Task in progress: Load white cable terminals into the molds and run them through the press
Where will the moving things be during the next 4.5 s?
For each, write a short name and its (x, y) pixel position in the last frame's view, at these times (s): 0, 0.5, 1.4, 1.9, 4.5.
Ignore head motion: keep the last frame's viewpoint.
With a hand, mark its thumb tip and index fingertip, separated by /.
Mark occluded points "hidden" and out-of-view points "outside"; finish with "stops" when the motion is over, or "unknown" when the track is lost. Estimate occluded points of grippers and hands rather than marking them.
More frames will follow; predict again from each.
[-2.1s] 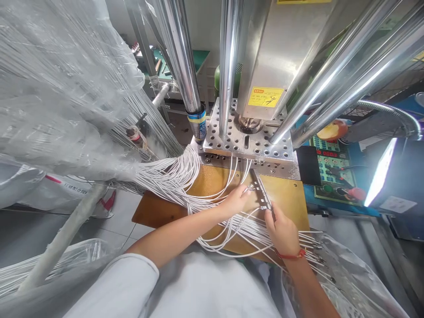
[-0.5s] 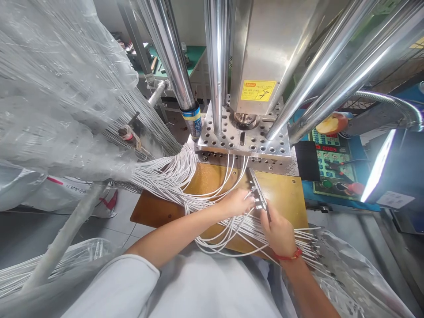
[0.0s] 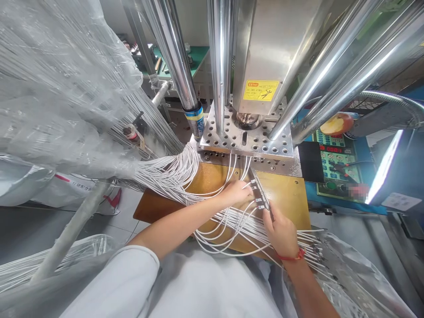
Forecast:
metal mold bar: (260, 193) (260, 194) (257, 199) (257, 199) (253, 207)
small bunch of white cables: (232, 175) (232, 175) (232, 175) (232, 175) (219, 158)
left hand: (251, 191)/(252, 196) (251, 192)/(252, 195) (244, 184)/(246, 188) (246, 190)/(245, 194) (230, 161)/(233, 170)
right hand: (266, 211)/(266, 200) (267, 212)/(266, 202) (265, 218)/(265, 206) (265, 218)/(266, 206) (263, 142)/(272, 144)

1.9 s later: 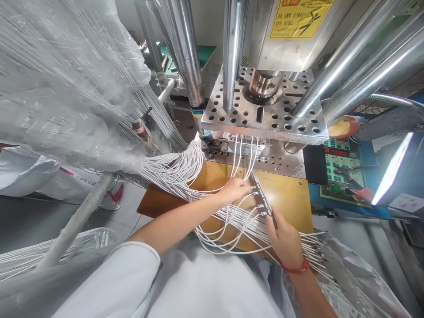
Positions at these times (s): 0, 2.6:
metal mold bar: (262, 198) (257, 206)
left hand: (250, 189)/(248, 193) (235, 159)/(238, 169)
right hand: (268, 217)/(269, 206) (269, 142)/(277, 144)

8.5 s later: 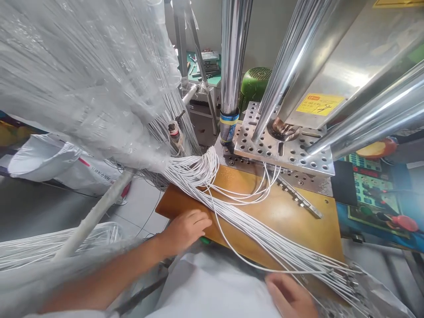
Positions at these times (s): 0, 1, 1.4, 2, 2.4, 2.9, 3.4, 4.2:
small bunch of white cables: hidden (254, 205) (249, 231) (251, 252) (258, 240) (270, 253) (260, 256) (257, 238)
left hand: (204, 232)/(211, 226) (244, 202)/(242, 205) (234, 247)/(229, 244) (273, 244)/(266, 255) (281, 233)/(273, 240) (287, 253)/(278, 257) (294, 234)/(288, 242) (291, 214)/(286, 215)
right hand: (259, 273)/(257, 262) (285, 229)/(290, 207) (289, 225)/(286, 227) (275, 230)/(273, 230) (293, 225)/(294, 206) (316, 216)/(301, 203) (297, 221)/(280, 216) (299, 218)/(296, 214)

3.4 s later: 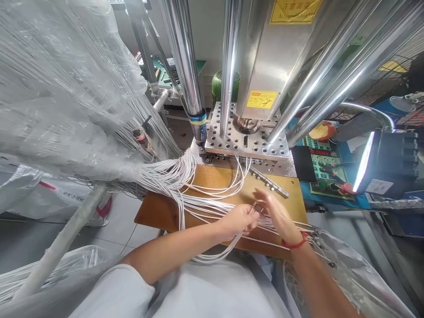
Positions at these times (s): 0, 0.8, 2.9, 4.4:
metal mold bar: (269, 182) (263, 187) (265, 187) (266, 192)
small bunch of white cables: (235, 239) (234, 229) hidden (237, 227)
left hand: (261, 213)/(258, 222) (263, 198)/(259, 200) unknown
right hand: (265, 202)/(253, 201) (270, 200)/(268, 197) (275, 203)/(274, 200) (273, 208)/(274, 203)

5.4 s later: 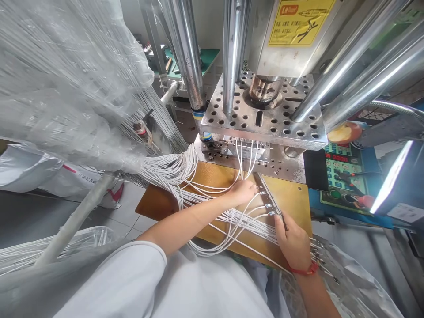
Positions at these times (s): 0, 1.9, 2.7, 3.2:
metal mold bar: hidden hidden (266, 158) (276, 182)
metal mold bar: (268, 199) (268, 211) stops
small bunch of white cables: (238, 177) (237, 157) (227, 184) (179, 164)
left hand: (255, 186)/(254, 194) (239, 162)/(242, 171) (242, 187)/(244, 199) (181, 152)/(185, 157)
right hand: (276, 217)/(277, 210) (274, 147)/(281, 152) (268, 154)/(276, 163) (289, 190)/(292, 199)

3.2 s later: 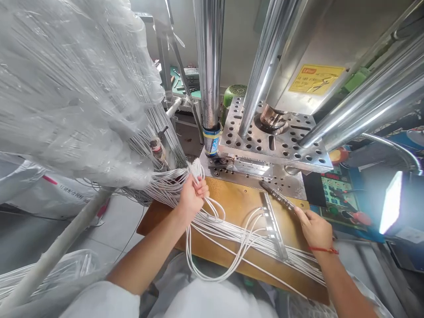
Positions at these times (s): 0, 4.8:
metal mold bar: (281, 199) (283, 208)
left hand: (193, 169)/(198, 175) (192, 259)/(186, 267)

